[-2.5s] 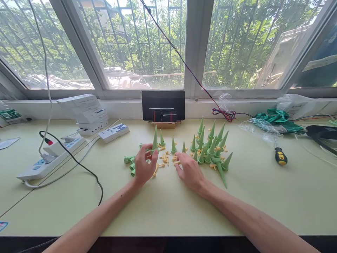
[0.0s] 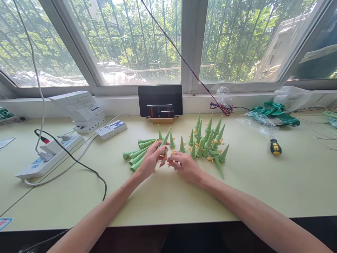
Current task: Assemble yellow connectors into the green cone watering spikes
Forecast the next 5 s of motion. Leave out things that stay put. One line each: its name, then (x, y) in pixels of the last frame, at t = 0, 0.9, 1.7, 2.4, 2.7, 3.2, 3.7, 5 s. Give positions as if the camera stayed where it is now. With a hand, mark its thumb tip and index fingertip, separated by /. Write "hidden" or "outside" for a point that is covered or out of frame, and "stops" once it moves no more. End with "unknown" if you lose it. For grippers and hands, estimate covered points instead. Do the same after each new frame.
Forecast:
green cone watering spike: (165, 140) (166, 140) (170, 141) (168, 142) (168, 142) (169, 143) (169, 143) (169, 149)
small yellow connector: (169, 164) (167, 164) (170, 153) (173, 152) (174, 149) (175, 149) (174, 150) (174, 152)
left hand: (166, 146)/(169, 145) (168, 147)/(169, 146) (170, 149)/(171, 146) (171, 151)/(173, 148) (172, 152)/(173, 149) (171, 151)/(174, 146) (171, 151)/(174, 147) (173, 157)/(172, 151)
right hand: (170, 162)/(168, 167) (169, 163)/(169, 167) (173, 155)/(170, 156) (176, 151)/(173, 154) (178, 150)/(175, 150) (177, 149)/(176, 150) (177, 149)/(176, 151) (177, 152)/(176, 157)

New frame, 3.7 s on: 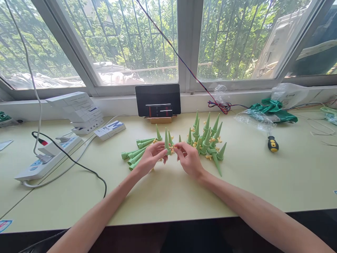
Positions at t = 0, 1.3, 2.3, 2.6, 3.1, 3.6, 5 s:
green cone watering spike: (167, 143) (167, 148) (167, 148) (167, 150) stops
left hand: (169, 150)/(172, 146) (171, 156)/(171, 150) (167, 150)/(170, 149) (168, 151)/(170, 151) (168, 152)/(169, 154) (168, 152)/(169, 154) (169, 153)/(170, 151)
right hand: (175, 148)/(174, 150) (175, 151)/(175, 156) (171, 148)/(172, 158) (170, 151)/(173, 160) (172, 154)/(175, 162) (173, 155)/(176, 164) (173, 153)/(176, 161)

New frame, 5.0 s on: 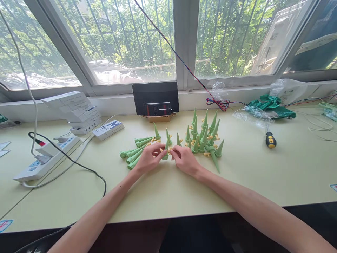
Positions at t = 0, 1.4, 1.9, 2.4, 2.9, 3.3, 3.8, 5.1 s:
left hand: (167, 151)/(168, 150) (171, 157)/(167, 152) (171, 156)/(167, 153) (171, 157)/(167, 154) (168, 153)/(168, 153) stops

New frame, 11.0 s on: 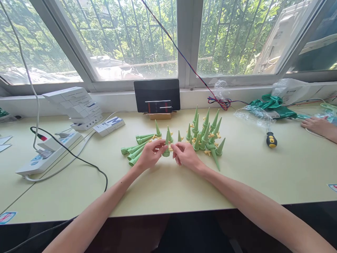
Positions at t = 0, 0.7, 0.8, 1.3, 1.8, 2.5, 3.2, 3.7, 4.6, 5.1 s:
right hand: (171, 145)/(174, 155) (170, 150)/(173, 153) (169, 151)/(173, 154) (170, 152)/(174, 156) (169, 151)/(175, 153) (170, 151)/(174, 154) (170, 152)/(175, 155) (170, 151)/(175, 154) (169, 153)/(170, 155) (169, 154)/(170, 158)

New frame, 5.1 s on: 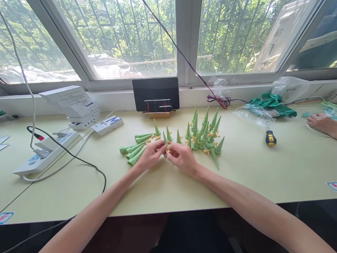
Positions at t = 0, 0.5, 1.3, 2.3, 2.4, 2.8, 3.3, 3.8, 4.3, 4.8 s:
green cone watering spike: (166, 143) (166, 143) (167, 153) (165, 156) (165, 156) (165, 156) (165, 156) (165, 156) (165, 159) (166, 159)
left hand: (169, 147)/(172, 149) (169, 146)/(170, 149) (162, 141)/(162, 137) (162, 142)/(163, 141) (161, 143)/(163, 141) (161, 142)/(162, 142) (162, 143)/(164, 143) (163, 144)/(164, 145) (167, 153)/(168, 155) (169, 155)/(168, 157)
right hand: (168, 153)/(169, 157) (167, 153)/(169, 156) (170, 152)/(174, 158) (174, 149)/(172, 152) (175, 149)/(172, 149) (175, 151)/(168, 145) (174, 152)/(171, 151) (175, 152)/(175, 153) stops

